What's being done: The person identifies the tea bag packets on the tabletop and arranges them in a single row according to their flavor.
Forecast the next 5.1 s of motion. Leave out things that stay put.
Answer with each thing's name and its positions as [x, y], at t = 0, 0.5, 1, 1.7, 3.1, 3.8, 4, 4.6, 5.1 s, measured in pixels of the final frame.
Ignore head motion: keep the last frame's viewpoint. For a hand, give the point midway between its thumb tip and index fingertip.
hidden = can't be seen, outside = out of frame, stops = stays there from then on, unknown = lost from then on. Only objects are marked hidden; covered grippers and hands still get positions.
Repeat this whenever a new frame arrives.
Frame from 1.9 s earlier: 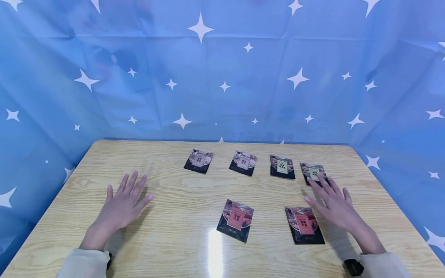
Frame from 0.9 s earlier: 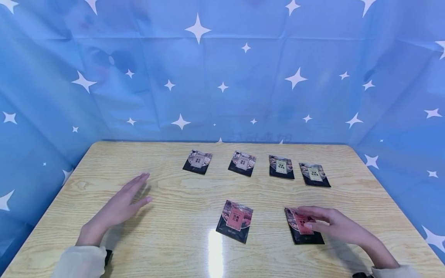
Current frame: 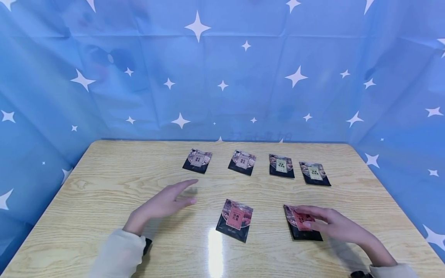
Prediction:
red and black tea packet: [235, 220] [235, 220] [235, 220] [226, 213] [141, 201] [137, 199] stops
left hand: [202, 189] [239, 208] [247, 221] [235, 216] [150, 199] [143, 193] [141, 193] [141, 198] [142, 197]

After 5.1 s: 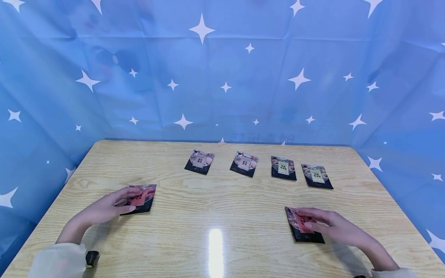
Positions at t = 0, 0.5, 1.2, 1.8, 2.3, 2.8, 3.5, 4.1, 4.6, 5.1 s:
red and black tea packet: [305, 225] [292, 214] [254, 200] [223, 196] [199, 196] [182, 196] stops
pale pink and black tea packet: [200, 162] [200, 162] [200, 162] [200, 162] [200, 162] [200, 162] [200, 162] [200, 162] [200, 163] [209, 170]
right hand: [307, 217] [295, 206] [257, 194] [224, 189] [197, 193] [183, 191] [184, 187] [204, 172] [207, 175] [219, 182]

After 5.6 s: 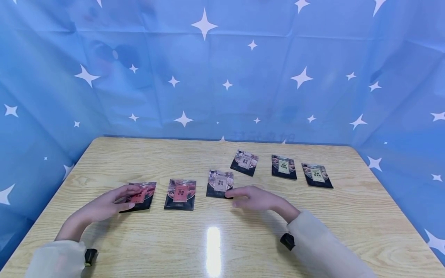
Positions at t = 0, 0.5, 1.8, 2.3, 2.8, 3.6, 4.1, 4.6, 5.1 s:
pale pink and black tea packet: [220, 184] [220, 194] stops
pale pink and black tea packet: [245, 163] [245, 163] [245, 163] [245, 163] [245, 163] [245, 163] [249, 168] [253, 177] [255, 188]
right hand: [233, 200] [234, 212] [234, 211] [245, 193] [251, 182] [256, 174] [261, 180] [268, 190] [272, 202]

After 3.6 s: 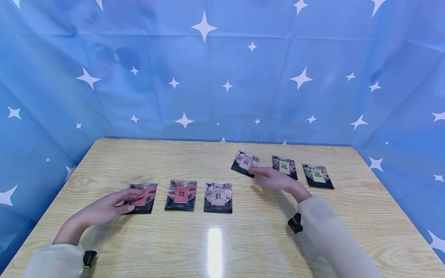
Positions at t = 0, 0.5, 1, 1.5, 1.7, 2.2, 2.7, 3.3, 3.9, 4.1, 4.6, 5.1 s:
pale pink and black tea packet: [245, 164] [249, 168] [253, 178] [255, 189] [254, 192] [252, 198] stops
green and black tea packet: [284, 168] [284, 168] [284, 168] [284, 168] [284, 168] [284, 168] [284, 168] [284, 168] [284, 169] [284, 170] [283, 180] [284, 192]
right hand: [256, 175] [261, 180] [268, 191] [272, 203] [272, 206] [271, 212] [272, 213] [288, 186] [294, 180] [295, 181] [298, 193] [300, 208]

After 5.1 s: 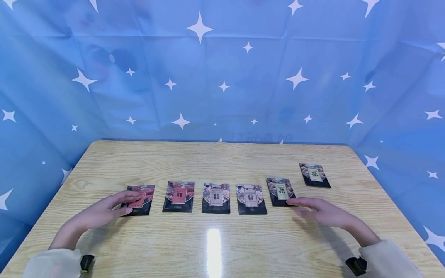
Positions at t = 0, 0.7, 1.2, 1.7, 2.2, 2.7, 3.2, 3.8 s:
green and black tea packet: [314, 175] [314, 175] [314, 175] [314, 175] [314, 175] [312, 181] [312, 192] [313, 199]
right hand: [297, 207] [298, 215] [302, 210] [321, 188] [326, 187] [325, 195] [328, 206] [330, 214]

